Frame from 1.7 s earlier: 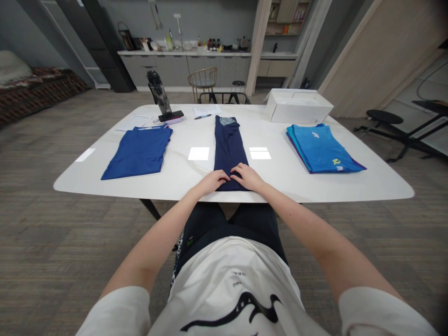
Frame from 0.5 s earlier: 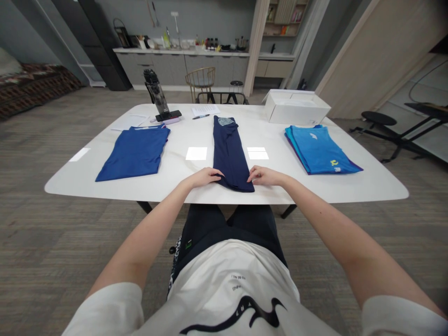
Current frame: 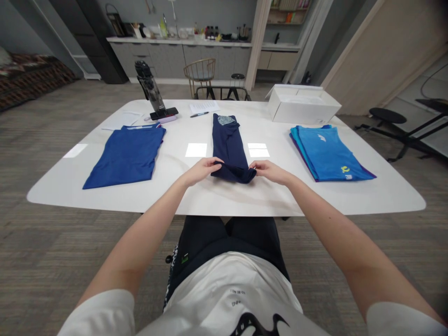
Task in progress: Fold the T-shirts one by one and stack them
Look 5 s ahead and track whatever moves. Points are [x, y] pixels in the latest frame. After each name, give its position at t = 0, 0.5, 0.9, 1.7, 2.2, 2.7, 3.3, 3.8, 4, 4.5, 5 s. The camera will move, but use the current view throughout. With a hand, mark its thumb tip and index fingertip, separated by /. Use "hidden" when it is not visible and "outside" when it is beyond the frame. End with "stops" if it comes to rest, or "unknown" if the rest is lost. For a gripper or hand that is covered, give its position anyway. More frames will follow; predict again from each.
navy T-shirt: [230, 149] [229, 145] [230, 143] [229, 132] [227, 136] [227, 140] [228, 140] [227, 134] stops
left hand: [222, 166]/[224, 165] [220, 154]/[219, 152] [221, 135]/[219, 135] [218, 110]/[220, 110] [215, 111]/[214, 108] [224, 119]/[222, 115] [226, 125]/[226, 123] [229, 128]/[228, 126] [230, 131]/[228, 128] [228, 139]/[225, 133] [217, 152]/[215, 147]
right hand: [250, 171]/[250, 172] [241, 155]/[246, 155] [242, 138]/[246, 140] [239, 117]/[242, 112] [236, 117]/[238, 111] [226, 119]/[227, 116] [229, 126]/[226, 122] [229, 133]/[228, 126] [229, 135]/[229, 128] [228, 141]/[229, 134] [233, 151]/[233, 149]

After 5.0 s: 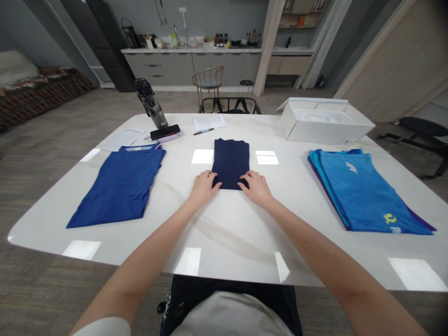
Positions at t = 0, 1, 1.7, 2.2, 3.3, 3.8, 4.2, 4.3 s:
navy T-shirt: [230, 164] [234, 167] [234, 169] [233, 169] [234, 185] stops
left hand: [220, 183]/[219, 175] [218, 184]/[214, 174] [219, 179]/[217, 171] [222, 184]/[218, 169] [220, 176]/[218, 167] [223, 167]/[218, 162] [225, 169]/[224, 163] [225, 169]/[224, 162]
right hand: [240, 183]/[240, 178] [247, 185]/[248, 175] [247, 186]/[249, 175] [248, 185]/[247, 177] [248, 182]/[251, 177] [240, 168]/[248, 170] [246, 175]/[247, 170] [247, 175]/[247, 170]

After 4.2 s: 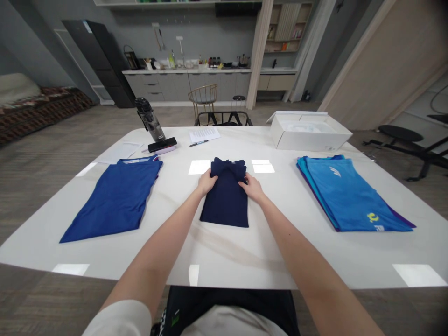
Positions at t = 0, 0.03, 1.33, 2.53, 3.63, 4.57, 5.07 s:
navy T-shirt: [226, 193] [227, 193] [366, 202] [359, 190] [347, 190] stops
royal blue polo shirt with striped trim: [118, 198] [118, 198] [118, 198] [118, 198] [118, 198] [113, 199] [151, 185]
left hand: [219, 177]/[218, 171] [219, 177]/[218, 171] [351, 189]/[342, 173] [370, 222]/[356, 209] [266, 206]/[268, 207] [134, 182]/[136, 181] [204, 180]/[208, 183]
right hand: [240, 183]/[240, 177] [240, 183]/[240, 177] [372, 185]/[362, 176] [386, 209]/[376, 204] [270, 203]/[264, 203] [196, 193]/[197, 194] [222, 184]/[221, 184]

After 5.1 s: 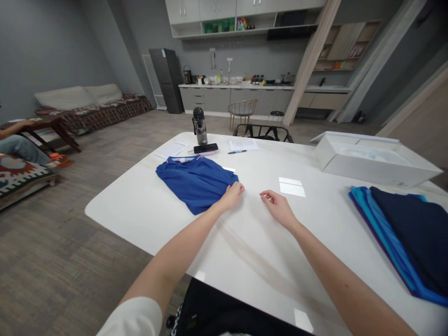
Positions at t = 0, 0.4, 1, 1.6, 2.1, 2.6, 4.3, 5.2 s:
royal blue polo shirt with striped trim: [197, 182] [267, 203] [270, 209] [292, 219] [284, 227] [280, 229] [248, 203] [251, 201]
right hand: [262, 196]/[260, 196] [296, 201]/[294, 200] [271, 207]/[271, 195] [284, 234]/[290, 217] [279, 229]/[279, 225] [280, 225]/[280, 223] [257, 180]/[257, 182] [314, 178]/[313, 181]

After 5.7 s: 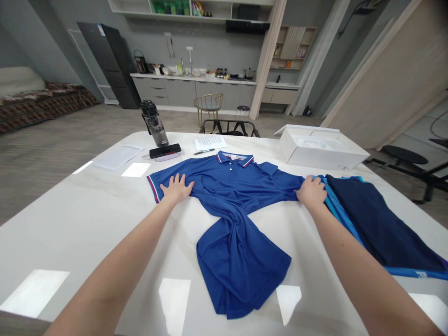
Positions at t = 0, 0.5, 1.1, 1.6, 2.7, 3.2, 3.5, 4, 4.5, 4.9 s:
royal blue polo shirt with striped trim: [234, 213] [234, 210] [236, 203] [237, 203] [240, 201] [238, 209] [234, 212] [231, 217] [235, 229] [237, 233]
left hand: [193, 181]/[186, 175] [216, 171]/[212, 166] [217, 163]/[212, 158] [216, 163]/[214, 160] [237, 209]/[244, 202] [236, 230]/[250, 221] [211, 251]/[225, 250] [177, 237]/[191, 233] [205, 278]/[197, 267] [191, 261]/[195, 247]
right hand: [298, 186]/[306, 177] [252, 172]/[256, 167] [252, 163]/[256, 159] [244, 173]/[247, 170] [251, 206]/[248, 203] [245, 242]/[250, 240] [241, 248]/[237, 241] [260, 263]/[263, 262] [264, 279]/[271, 280] [270, 257]/[269, 250]

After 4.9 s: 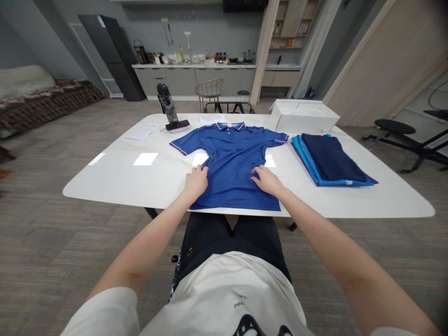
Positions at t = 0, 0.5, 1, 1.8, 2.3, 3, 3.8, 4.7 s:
royal blue polo shirt with striped trim: [232, 163] [233, 166] [236, 166] [237, 170] [236, 170] [236, 176] [235, 172] [236, 169]
left hand: [204, 176]/[206, 172] [188, 178]/[187, 179] [217, 170]/[214, 160] [222, 173]/[221, 164] [221, 179]/[218, 167] [220, 139]/[216, 135] [204, 138]/[197, 136] [215, 136]/[213, 135]
right hand: [253, 178]/[253, 176] [283, 183]/[277, 182] [255, 178]/[259, 168] [251, 174]/[254, 164] [252, 180]/[253, 168] [256, 139]/[261, 136] [269, 133]/[275, 134] [284, 130]/[285, 130]

